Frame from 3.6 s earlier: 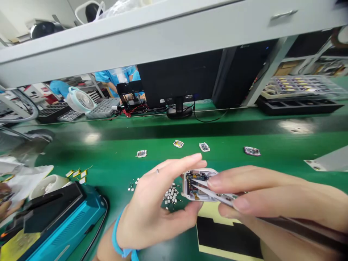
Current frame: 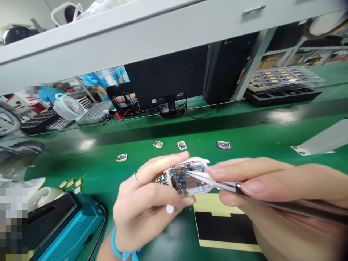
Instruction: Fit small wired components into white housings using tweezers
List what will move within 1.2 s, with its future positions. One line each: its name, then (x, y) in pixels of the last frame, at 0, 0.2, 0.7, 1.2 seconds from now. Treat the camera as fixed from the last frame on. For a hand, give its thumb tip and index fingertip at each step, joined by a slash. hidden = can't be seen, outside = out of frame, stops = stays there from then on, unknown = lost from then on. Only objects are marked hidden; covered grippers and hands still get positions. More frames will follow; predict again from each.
metal tweezers with white tips: (250, 191) (249, 201) (251, 200) hidden
left hand: (184, 194)/(185, 204) (181, 200)/(186, 207) (187, 203)/(194, 207) (187, 211)/(195, 215)

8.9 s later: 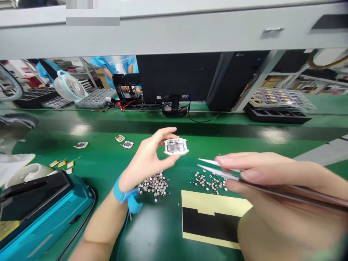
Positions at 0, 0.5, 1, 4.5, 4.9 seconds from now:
metal tweezers with white tips: (256, 183) (229, 199) (236, 192) hidden (229, 211)
white housing with circuit board: (176, 146) (186, 168) (190, 173) (188, 190) (187, 189)
left hand: (178, 154)/(176, 129) (189, 179)/(196, 162) (191, 191)/(175, 192) (196, 218)/(184, 188) (190, 207)/(181, 190)
right hand: (230, 175)/(246, 177) (210, 195)/(210, 192) (213, 195)/(216, 197) unknown

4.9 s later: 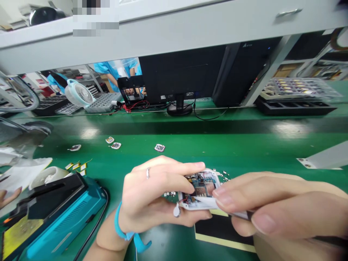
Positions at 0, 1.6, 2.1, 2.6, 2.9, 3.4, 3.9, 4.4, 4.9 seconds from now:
metal tweezers with white tips: (250, 215) hidden hidden (279, 192) (265, 177) (262, 210) (265, 201) (268, 202) (265, 198)
white housing with circuit board: (199, 190) (116, 145) stops
pink-edged housing with circuit board: (159, 148) (155, 148) (163, 148) (175, 140) (187, 157) (193, 166) (192, 169) (193, 173) (194, 174)
left hand: (204, 210)/(194, 192) (161, 148)/(159, 147) (167, 148)/(166, 142) (176, 147)/(170, 124) (186, 168)/(180, 128) (191, 176)/(200, 164) (195, 187)/(188, 188) (197, 192)/(188, 195) (199, 196)/(195, 190)

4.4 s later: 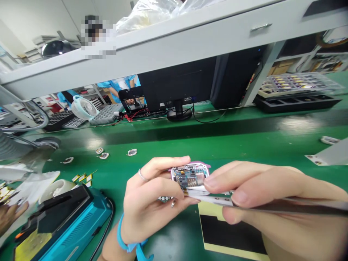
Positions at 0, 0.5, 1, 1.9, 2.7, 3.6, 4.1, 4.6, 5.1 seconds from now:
metal tweezers with white tips: (253, 203) (252, 200) (240, 212) (233, 209) (233, 207) hidden hidden (318, 166) hidden
pink-edged housing with circuit board: (190, 178) (191, 179) (192, 186) (193, 186) (192, 186) (190, 187) (172, 161) (153, 142) (153, 151)
left hand: (194, 197)/(185, 201) (196, 202)/(191, 196) (201, 215)/(188, 193) (201, 216)/(186, 193) (201, 216)/(186, 188) (197, 214)/(187, 191) (182, 184)/(173, 167) (155, 143)/(154, 144) (160, 154)/(157, 145)
right hand: (233, 218)/(238, 211) (230, 209)/(240, 211) (273, 229)/(239, 229) unknown

